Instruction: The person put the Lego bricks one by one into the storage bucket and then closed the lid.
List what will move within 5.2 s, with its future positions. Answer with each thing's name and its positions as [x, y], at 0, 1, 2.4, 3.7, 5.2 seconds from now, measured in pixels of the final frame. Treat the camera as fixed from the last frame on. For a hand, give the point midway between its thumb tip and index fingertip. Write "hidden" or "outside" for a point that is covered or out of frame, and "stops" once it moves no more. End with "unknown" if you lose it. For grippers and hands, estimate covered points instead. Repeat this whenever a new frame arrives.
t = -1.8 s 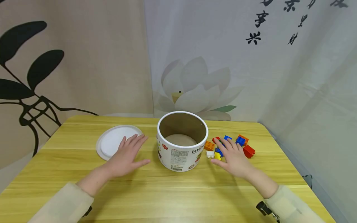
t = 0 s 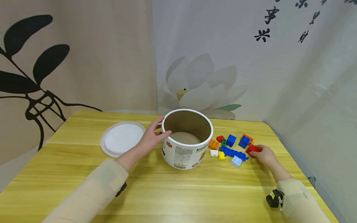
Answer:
large red square brick: [253, 151] [250, 133] [199, 122] [177, 134] [177, 134]
right hand: [250, 150] [245, 130] [195, 121] [235, 120] [241, 137]

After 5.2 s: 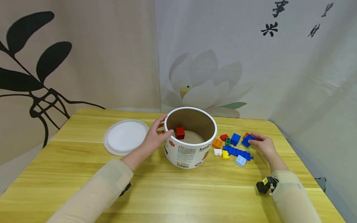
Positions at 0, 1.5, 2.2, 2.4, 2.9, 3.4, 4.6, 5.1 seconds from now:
blue square brick: [248, 141] [245, 123] [219, 119] [213, 121] [208, 124] [198, 140] stops
right hand: [246, 136] [243, 118] [218, 114] [211, 116] [206, 119] [220, 114] [249, 134] [248, 138]

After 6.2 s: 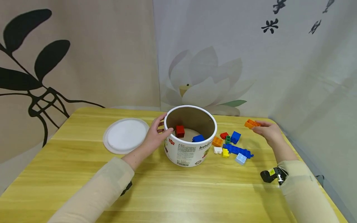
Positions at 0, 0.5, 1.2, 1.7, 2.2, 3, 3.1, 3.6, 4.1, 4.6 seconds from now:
orange rectangular brick: [252, 125] [246, 117] [222, 113] [200, 121] [194, 142] hidden hidden hidden hidden hidden
right hand: [250, 125] [243, 117] [220, 113] [199, 120] [195, 123] [228, 118] [232, 120] [237, 132] [233, 136] [235, 136]

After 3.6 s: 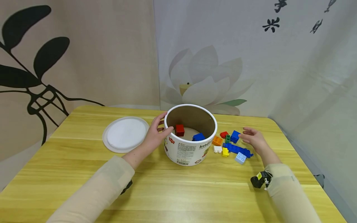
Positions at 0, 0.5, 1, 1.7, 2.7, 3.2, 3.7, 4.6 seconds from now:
blue square brick: [235, 136] [235, 137] [237, 136] [241, 132] [236, 118] [220, 115] [205, 120] [177, 134]
right hand: [237, 131] [233, 135] [235, 135] [239, 129] [234, 115] [219, 112] [204, 118] [223, 122]

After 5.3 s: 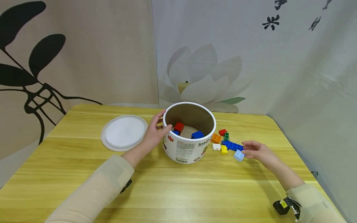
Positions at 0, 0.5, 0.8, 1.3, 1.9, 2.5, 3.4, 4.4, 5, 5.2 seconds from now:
light blue square brick: [239, 155] [238, 156] [236, 157] [237, 152] [239, 141] [236, 128] [219, 113] [187, 137] stops
right hand: [238, 147] [234, 155] [232, 156] [233, 151] [234, 139] [231, 126] [214, 112] [206, 110] [231, 129] [234, 135]

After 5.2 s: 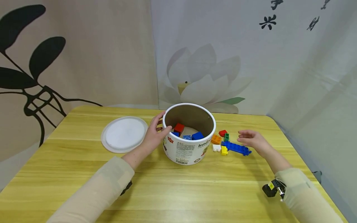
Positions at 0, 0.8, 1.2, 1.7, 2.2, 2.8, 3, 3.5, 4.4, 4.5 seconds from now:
long blue chassis brick: [237, 148] [238, 148] [239, 149] [243, 141] [243, 134] [240, 123] [236, 120] [223, 113] [195, 114] [194, 113]
right hand: [234, 135] [236, 149] [238, 151] [242, 144] [243, 135] [239, 126] [236, 123] [222, 116] [197, 116] [196, 116]

